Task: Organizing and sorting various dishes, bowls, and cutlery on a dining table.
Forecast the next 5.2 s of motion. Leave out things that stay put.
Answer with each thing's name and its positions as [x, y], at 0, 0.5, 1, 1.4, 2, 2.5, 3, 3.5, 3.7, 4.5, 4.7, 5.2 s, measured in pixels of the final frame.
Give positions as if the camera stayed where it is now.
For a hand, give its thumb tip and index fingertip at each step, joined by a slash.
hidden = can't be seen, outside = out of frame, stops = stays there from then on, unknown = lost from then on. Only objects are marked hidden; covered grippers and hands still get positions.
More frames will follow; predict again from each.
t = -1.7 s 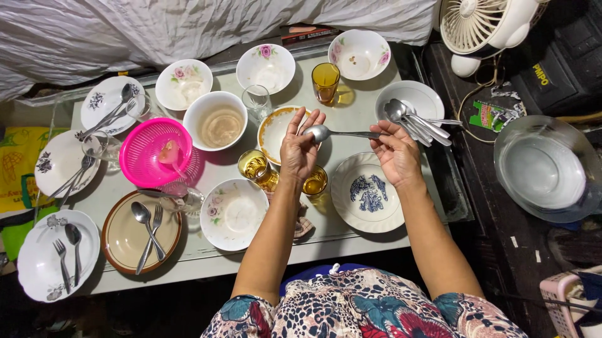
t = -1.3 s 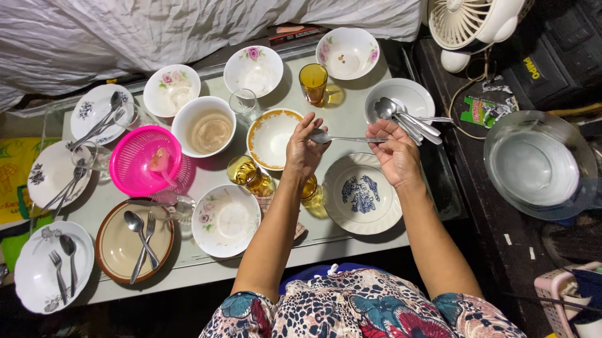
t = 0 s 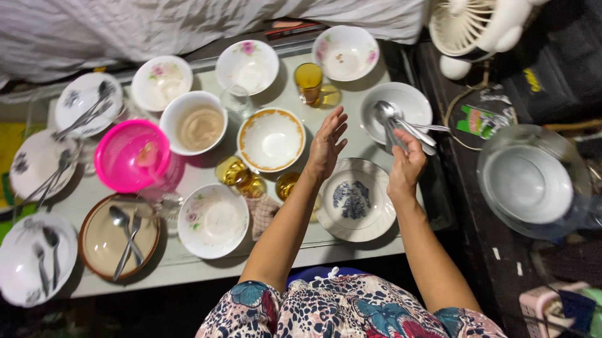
metal spoon: [127, 235] [127, 235] [127, 235] [127, 235] [134, 223] [112, 236] [144, 199] [184, 183] [202, 178] [297, 154] [316, 151] [352, 151]
left hand: [335, 119]/[340, 108] [187, 157]/[193, 138] [71, 231]/[72, 219] [116, 228]/[112, 223] [122, 227]/[137, 222] [89, 227]/[116, 212] [65, 214]/[91, 194] [122, 186]/[148, 171] [141, 178]/[167, 164] [233, 144]/[261, 136] [253, 139]/[280, 132] [309, 136]/[315, 124]
right hand: [394, 148]/[397, 132] [292, 142]/[289, 125] [176, 178]/[168, 170] [131, 214]/[122, 215] [149, 248]/[149, 241] [134, 246]/[128, 246] [183, 191]/[180, 180] [227, 179]/[225, 167] [246, 175]/[245, 162] [343, 159]/[342, 145] [362, 158]/[361, 144] [398, 161]/[395, 149]

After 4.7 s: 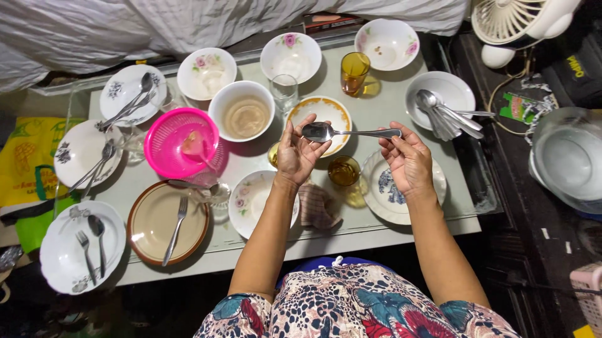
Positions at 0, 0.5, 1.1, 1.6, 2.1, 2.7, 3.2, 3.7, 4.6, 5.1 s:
metal spoon: [350, 132] [383, 132] [402, 135] [393, 137] [430, 132] [435, 126] hidden hidden hidden hidden
metal fork: [176, 231] [176, 231] [176, 231] [176, 231] [176, 231] [176, 231] [176, 231] [176, 231] [198, 208] [184, 203]
left hand: [288, 122]/[313, 115] [341, 119]/[346, 108] [354, 115]/[360, 109] [346, 110]/[359, 99] [398, 104]/[395, 99] [402, 103]/[402, 99] [346, 106]/[353, 96] [188, 166]/[191, 151] [202, 215]/[202, 211] [200, 203]/[196, 198]
right hand: [396, 138]/[394, 124] [432, 141]/[428, 129] [445, 141]/[451, 120] [439, 140]/[437, 125] [463, 151]/[465, 137] [454, 144]/[456, 128] [416, 131]/[419, 112] [300, 143]/[297, 125] [223, 195]/[215, 188] [223, 204]/[220, 201]

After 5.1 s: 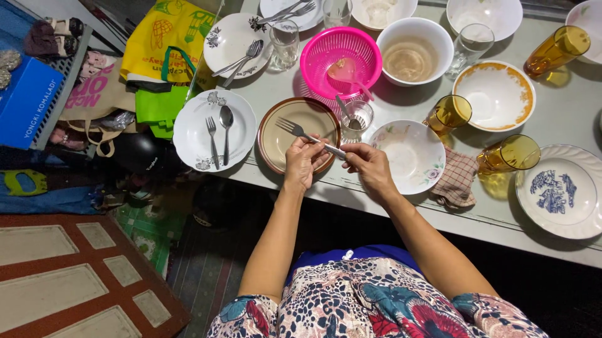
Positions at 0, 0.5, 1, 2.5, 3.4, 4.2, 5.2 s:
metal fork: [312, 139] [354, 137] [390, 134] [566, 160] outside hidden hidden
left hand: [320, 144]/[316, 137] [305, 126]/[317, 118] [339, 125]/[351, 114] [525, 132]/[533, 98] [585, 116]/[593, 111] [511, 98]/[531, 95] [260, 127]/[271, 113]
right hand: [347, 154]/[342, 149] [397, 143]/[394, 134] [439, 145]/[439, 132] outside outside outside [393, 108]/[382, 97]

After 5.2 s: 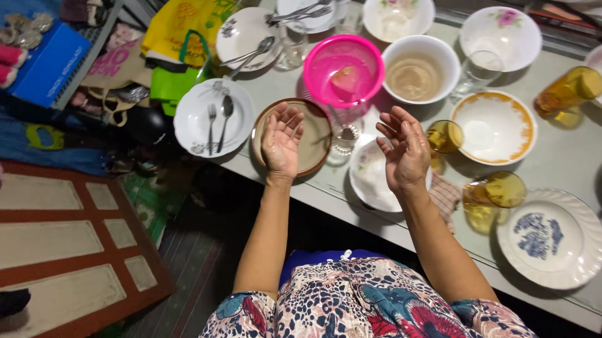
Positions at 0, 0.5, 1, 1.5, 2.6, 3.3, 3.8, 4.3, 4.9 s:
metal spoon: [225, 122] [225, 122] [239, 118] [263, 111] [338, 131] [425, 151] [501, 178] [550, 209] outside
left hand: [271, 117]/[284, 105] [234, 135]/[234, 126] [252, 142]/[243, 135] [259, 140]/[249, 127] [302, 119]/[305, 109] [380, 130]/[393, 118] [462, 162]/[474, 129] [511, 178]/[531, 151] outside
right hand: [405, 124]/[397, 110] [323, 124]/[311, 118] [322, 123]/[308, 119] [327, 125]/[313, 122] [381, 137]/[380, 131] [467, 170]/[469, 159] [549, 200]/[561, 185] outside outside

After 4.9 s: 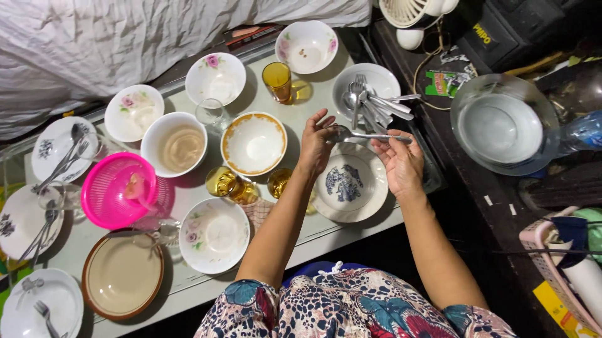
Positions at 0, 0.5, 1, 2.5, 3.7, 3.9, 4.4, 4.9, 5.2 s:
metal spoon: [370, 136] [381, 126] hidden hidden hidden hidden hidden hidden hidden
metal fork: [48, 319] [48, 319] [48, 319] [48, 319] [56, 302] [82, 294] [68, 269] [91, 264] [107, 246]
left hand: [331, 129]/[325, 111] [344, 110]/[343, 99] [335, 114]/[334, 101] [51, 301]/[54, 284] [70, 305]/[72, 298] [97, 295]/[93, 292] [79, 274]/[64, 268] [31, 271]/[47, 251] [30, 258]/[71, 232]
right hand: [392, 139]/[392, 133] [405, 129]/[405, 121] [401, 122]/[402, 110] [151, 220]/[143, 214] [92, 250]/[88, 249] [98, 251]/[95, 249] [98, 277]/[96, 272] [131, 256]/[128, 252] [151, 238]/[148, 227]

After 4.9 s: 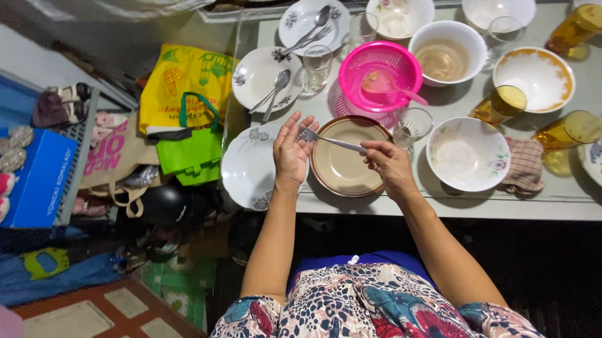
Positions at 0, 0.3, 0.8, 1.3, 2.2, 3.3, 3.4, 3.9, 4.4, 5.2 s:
metal fork: [334, 142] [366, 131] [446, 122] [546, 122] outside hidden hidden hidden hidden hidden
left hand: [293, 124]/[298, 113] [303, 112]/[328, 104] [374, 97]/[405, 91] [484, 80]/[508, 79] outside outside outside [481, 50]/[486, 37] [302, 87]/[303, 73] [278, 132]/[277, 128]
right hand: [369, 151]/[363, 145] [411, 141]/[406, 129] [491, 132]/[491, 119] [596, 140]/[594, 132] outside outside outside [580, 68]/[583, 53] [444, 68]/[432, 53] [336, 111]/[327, 109]

